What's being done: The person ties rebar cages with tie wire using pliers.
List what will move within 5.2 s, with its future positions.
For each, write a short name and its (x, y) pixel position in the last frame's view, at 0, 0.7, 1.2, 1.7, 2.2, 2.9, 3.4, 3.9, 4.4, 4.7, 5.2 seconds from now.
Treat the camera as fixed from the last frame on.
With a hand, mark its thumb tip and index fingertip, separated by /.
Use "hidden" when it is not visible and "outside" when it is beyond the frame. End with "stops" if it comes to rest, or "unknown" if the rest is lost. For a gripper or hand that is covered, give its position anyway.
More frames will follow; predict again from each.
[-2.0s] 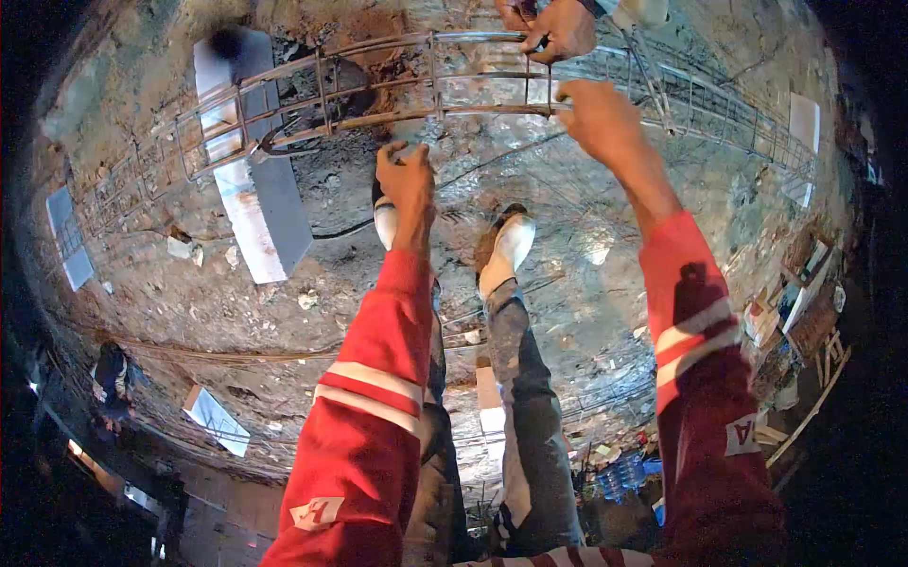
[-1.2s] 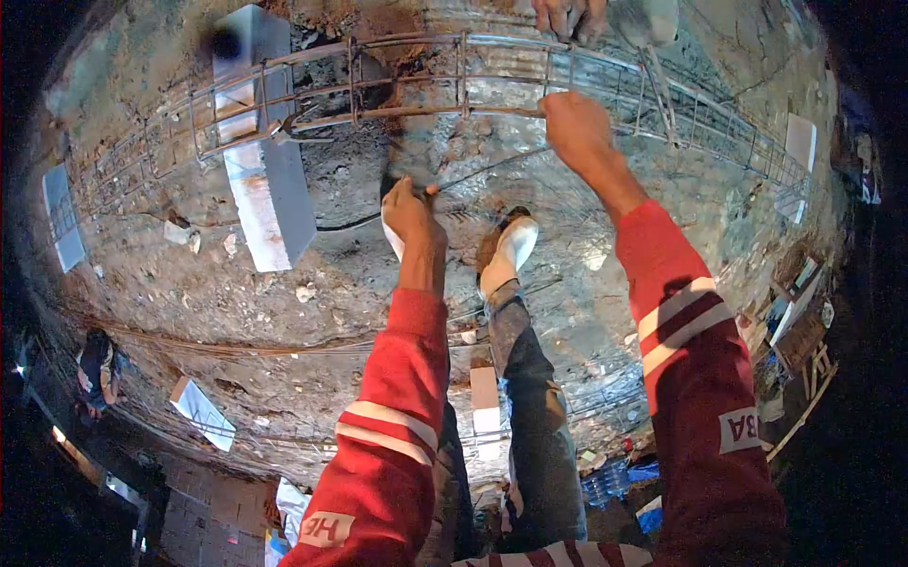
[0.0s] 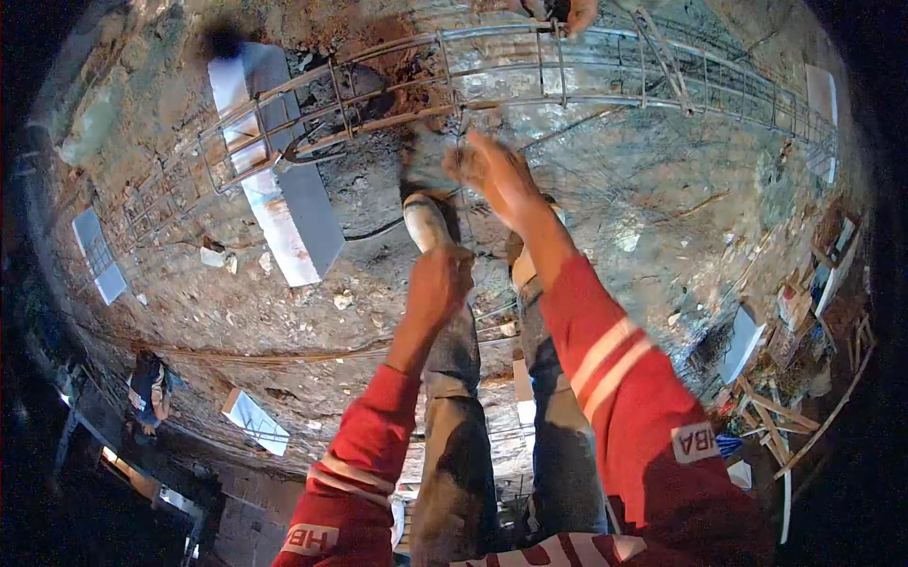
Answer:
long metal pliers: (304, 147) (304, 147) (304, 147) (304, 147) (304, 147) (275, 159) (565, 218) (478, 155) (469, 157) (465, 164) (469, 176)
thin tie wire piece: (463, 206) (460, 132) (453, 157) (462, 136) (465, 133) (457, 117) (450, 105) (465, 113) (460, 122) stops
left hand: (465, 265)/(466, 258) (452, 144)/(454, 121) (454, 121)/(468, 126) (462, 130)/(437, 132) (458, 135)/(451, 137) (429, 186)/(433, 183) (445, 88)/(412, 87) (468, 94)/(426, 89) (448, 90)/(433, 90) stops
right hand: (474, 142)/(461, 141) (469, 135)/(469, 133) (449, 179)/(452, 177) (453, 184)/(456, 195) (476, 150)/(477, 144) (257, 173)/(249, 153) (581, 139)/(555, 129) (477, 172)/(471, 153) (478, 167)/(478, 147) (470, 171)/(473, 147) (462, 194)/(491, 167)

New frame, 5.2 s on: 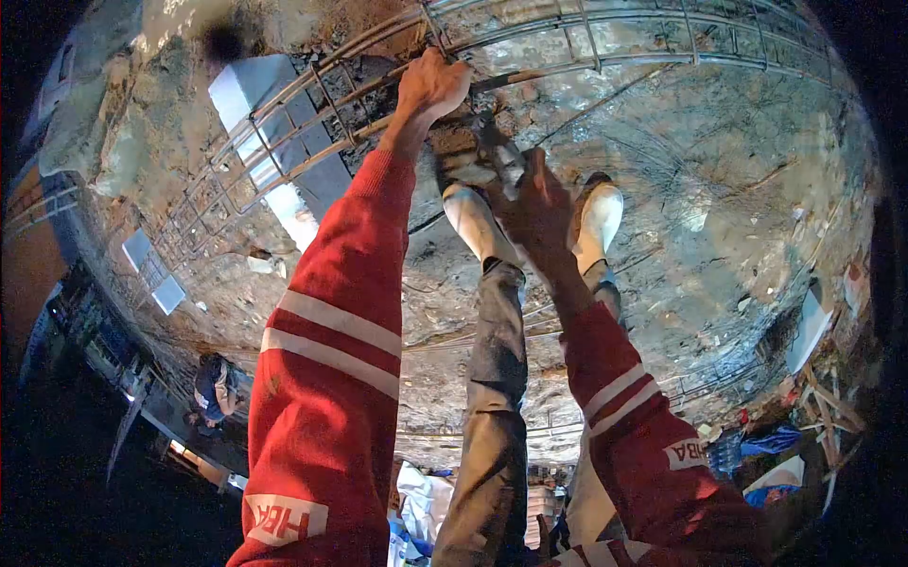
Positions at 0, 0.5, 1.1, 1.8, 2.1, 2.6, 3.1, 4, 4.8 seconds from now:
long metal pliers: (504, 163) (501, 179) (496, 181) (497, 179) (497, 175) (521, 156) (513, 153) (511, 154) (511, 210)
left hand: (461, 66)/(442, 67) (464, 63)/(446, 65) (467, 63)/(443, 73) (468, 65)/(451, 69) (467, 64)/(451, 68) (461, 66)/(453, 70) (463, 61)/(449, 59) (479, 150)/(454, 146) (495, 188)/(507, 191)
right hand: (493, 188)/(524, 152) (490, 219)/(487, 191) (496, 222)/(484, 218) (502, 228)/(486, 200) (484, 221)/(474, 201) (537, 184)/(522, 164) (531, 180)/(518, 156) (529, 205)/(532, 167) (551, 131)/(541, 124)

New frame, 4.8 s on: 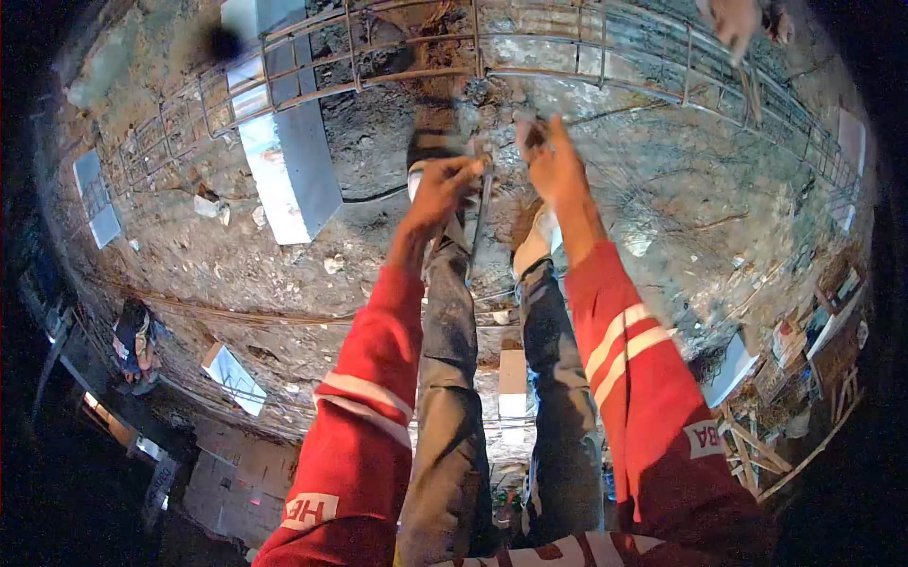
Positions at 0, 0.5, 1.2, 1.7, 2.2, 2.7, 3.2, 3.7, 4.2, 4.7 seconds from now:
long metal pliers: (482, 191) (514, 223) (503, 134) (491, 120) (486, 113) (499, 141) (496, 131) (503, 127) (504, 144) (521, 132)
left hand: (480, 164)/(487, 171) (518, 199)/(492, 193) (500, 55)/(486, 58) (494, 53)/(475, 52) (487, 53)/(473, 52) (500, 51)/(486, 48) (505, 49)/(496, 44) (500, 51)/(491, 45) (502, 50)/(492, 45) (507, 48)/(491, 37)
right hand: (537, 130)/(529, 123) (482, 245)/(510, 215) (505, 163)/(503, 137) (498, 159)/(502, 125) (494, 116)/(480, 106) (496, 169)/(494, 136) (489, 173)/(481, 166) (502, 162)/(505, 150) (486, 186)/(495, 162) (537, 185)/(544, 171)

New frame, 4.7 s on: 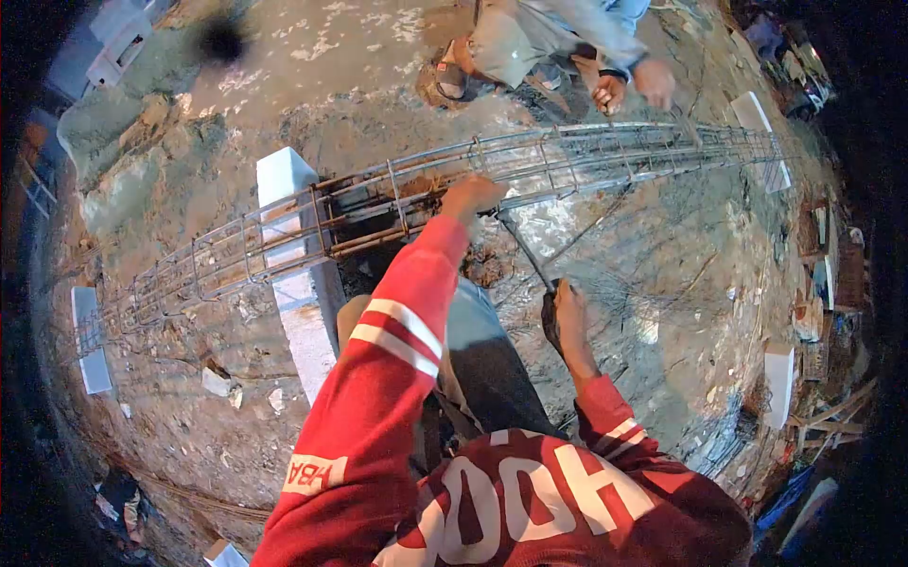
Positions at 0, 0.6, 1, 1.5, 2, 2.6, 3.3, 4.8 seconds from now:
long metal pliers: (529, 258) (524, 252) (520, 253) (544, 275) (475, 315) (358, 336) (220, 323) (225, 300)
left hand: (501, 191)/(484, 190) (504, 196)/(467, 192) (502, 195)/(466, 192) (498, 218)/(492, 207) (450, 280)/(448, 266) (318, 278)/(353, 270) (206, 323)/(213, 304) (355, 271)/(388, 280)
right hand: (556, 296)/(557, 284) (538, 291)/(549, 292) (518, 296)/(534, 303) (543, 317)/(544, 343) (538, 334)/(541, 277) (516, 345)/(482, 342) (558, 286)/(550, 297) (504, 381)/(499, 369)

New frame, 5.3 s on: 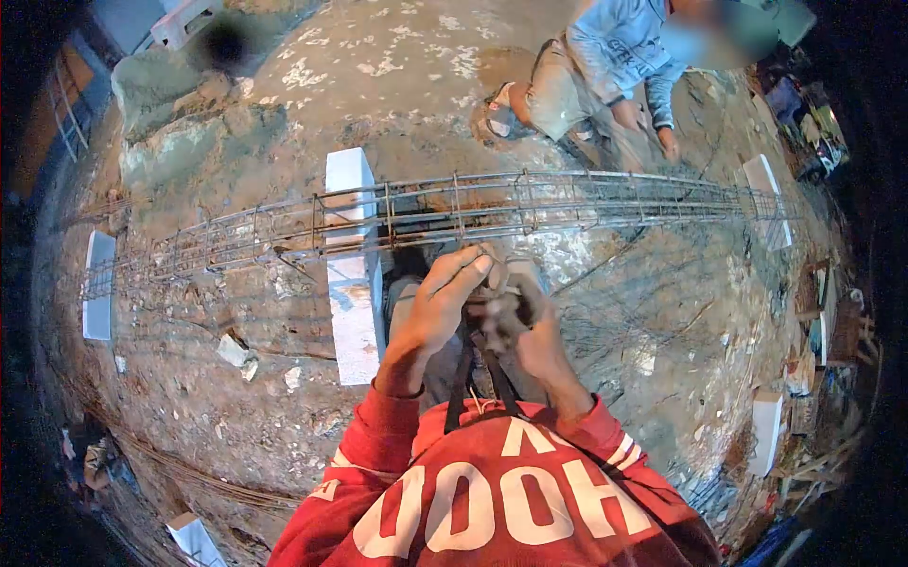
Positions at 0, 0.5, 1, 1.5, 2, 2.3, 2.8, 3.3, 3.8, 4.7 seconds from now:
thin tie wire piece: (501, 276) (504, 320) (496, 285) (505, 283) (488, 319) (475, 300) (477, 278) (487, 286) (476, 292) (462, 236)
left hand: (485, 263)/(492, 287) (478, 311)/(484, 307) (478, 283)/(487, 272) (493, 281)/(492, 273) (478, 311)/(481, 302) (462, 292)/(464, 285) (470, 274)/(473, 264) (469, 277)/(472, 279) (473, 278)/(472, 278) (455, 224)/(441, 216)
right hand: (501, 308)/(498, 284) (525, 327)/(516, 326) (506, 300)/(501, 299) (518, 290)/(517, 292) (496, 337)/(483, 337) (489, 313)/(482, 305) (484, 296)/(472, 292) (506, 297)/(494, 299) (475, 310)/(471, 311) (471, 241)/(472, 243)

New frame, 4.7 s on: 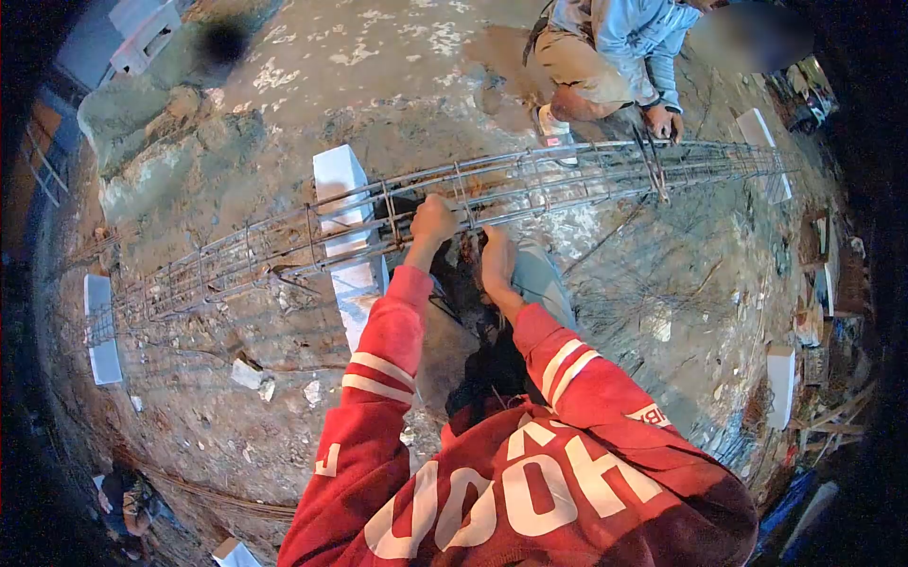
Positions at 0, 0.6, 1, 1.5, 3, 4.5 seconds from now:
left hand: (461, 214)/(444, 207) (466, 209)/(460, 207) (466, 211)/(461, 207) (463, 215)/(460, 210) (477, 228)/(468, 228) (476, 226)/(469, 223)
right hand: (481, 233)/(482, 233) (462, 236)/(459, 243) (471, 231)/(474, 240) (455, 250)/(458, 253) (475, 204)/(474, 191) (497, 231)/(491, 220)

